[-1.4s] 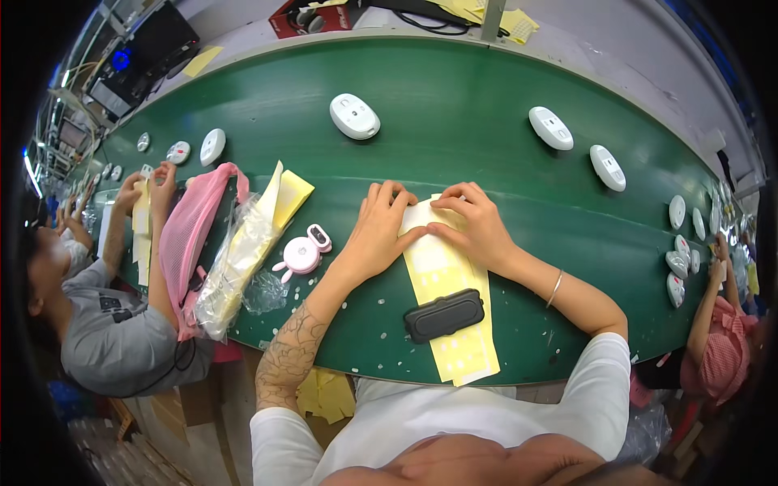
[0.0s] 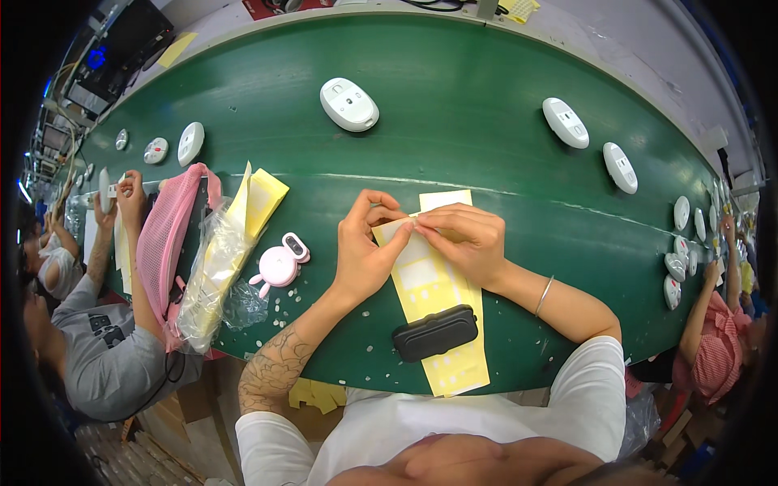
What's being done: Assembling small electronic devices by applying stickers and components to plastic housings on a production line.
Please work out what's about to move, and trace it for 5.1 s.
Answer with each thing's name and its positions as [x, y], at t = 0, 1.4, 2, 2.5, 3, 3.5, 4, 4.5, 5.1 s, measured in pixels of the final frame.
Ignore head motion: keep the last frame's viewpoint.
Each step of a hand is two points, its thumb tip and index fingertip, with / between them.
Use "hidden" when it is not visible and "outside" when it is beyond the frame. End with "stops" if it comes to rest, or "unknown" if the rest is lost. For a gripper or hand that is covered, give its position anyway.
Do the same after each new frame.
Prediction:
left hand: [410, 225]/[395, 210] [412, 226]/[399, 209] [389, 234]/[397, 225] [402, 241]/[394, 199] [407, 247]/[397, 201] [405, 241]/[396, 203] [405, 246]/[397, 208] [392, 233]/[382, 205] [381, 227]/[370, 204]
right hand: [423, 229]/[424, 220] [424, 225]/[425, 216] [424, 228]/[425, 213] [425, 241]/[411, 238] [427, 244]/[420, 242] [424, 243]/[420, 238] [426, 250]/[419, 245] [427, 242]/[417, 238] [429, 244]/[427, 242]

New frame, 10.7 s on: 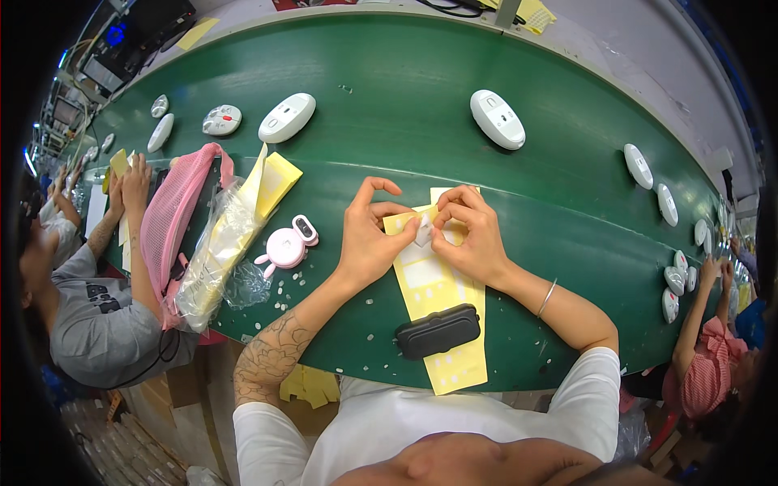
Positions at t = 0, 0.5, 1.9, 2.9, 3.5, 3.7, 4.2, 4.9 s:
white label sticker with cutouts: [423, 232] [424, 229] [478, 262] [497, 220] [474, 235] [472, 239] [465, 249] [470, 247]
left hand: [415, 220]/[399, 190] [414, 215]/[400, 187] [430, 245]/[427, 220] [444, 265]/[444, 228] [450, 281]/[450, 240] [453, 288]/[454, 243] [457, 296]/[457, 250] [454, 289]/[457, 257]
right hand: [436, 234]/[443, 227] [437, 232]/[444, 227] [487, 265]/[481, 261] [480, 270]/[498, 217] [463, 291]/[477, 232] [462, 295]/[471, 235] [467, 302]/[467, 245] [470, 297]/[471, 244]

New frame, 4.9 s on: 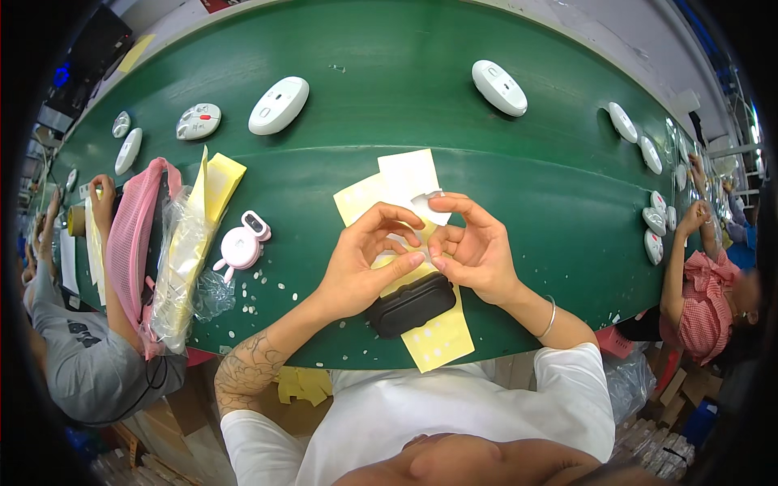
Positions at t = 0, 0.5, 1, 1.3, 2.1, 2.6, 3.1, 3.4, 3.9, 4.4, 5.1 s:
white label sticker with cutouts: [430, 208] [438, 205] [439, 212] [438, 215] [435, 223] [458, 203] [449, 217] [450, 217] [449, 215] [449, 229] [423, 249]
left hand: [419, 258]/[417, 221] [415, 252]/[415, 244] [412, 251]/[411, 245] [410, 253]/[409, 248] [407, 259]/[403, 256] [349, 247]/[352, 245] [347, 235]/[353, 227] [344, 248]/[353, 226] [349, 232]/[353, 215] [369, 233]/[367, 214] [412, 255]/[408, 252]
right hand: [438, 263]/[430, 205] [433, 256]/[437, 200] [430, 257]/[439, 207] [429, 258]/[437, 209] [426, 260]/[434, 217] [448, 238]/[459, 200] [446, 244]/[450, 212] [448, 244]/[451, 213] [448, 242]/[450, 213] [448, 244]/[455, 210] [437, 260]/[441, 249]

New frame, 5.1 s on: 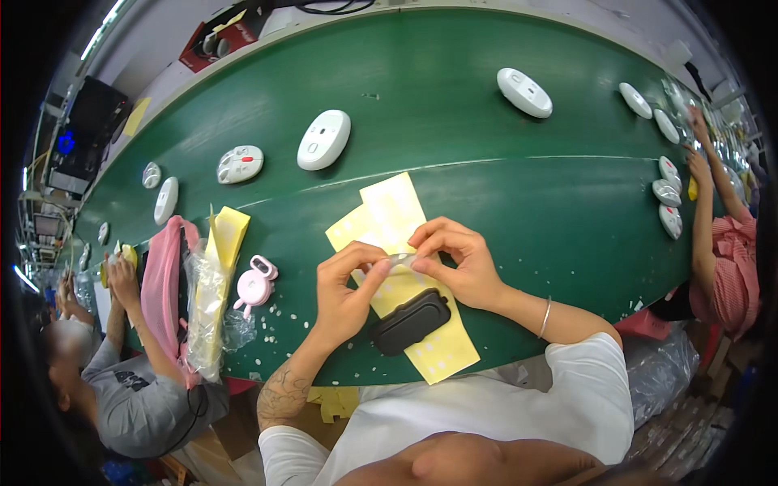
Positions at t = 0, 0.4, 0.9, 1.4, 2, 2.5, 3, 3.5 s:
white computer mouse with red scroll wheel: [239, 164] [239, 164] [269, 141] [271, 142] [378, 265] [376, 253] [369, 253] [384, 263]
white label sticker with cutouts: [402, 260] [430, 270] [443, 252] [455, 233] [404, 164] [418, 171] [411, 261] [411, 267]
left hand: [390, 267]/[388, 265] [371, 249]/[357, 227] [264, 107]/[243, 130] [281, 125]/[217, 120] [383, 274]/[378, 294] [409, 290]/[342, 223] [329, 243]/[374, 218] [352, 259]/[379, 224]
right hand: [419, 269]/[421, 258] [432, 264]/[437, 261] [437, 244]/[451, 241] [429, 241]/[452, 230] [401, 313]/[415, 171] [387, 310]/[428, 174] [413, 269]/[422, 231] [401, 281]/[418, 274]

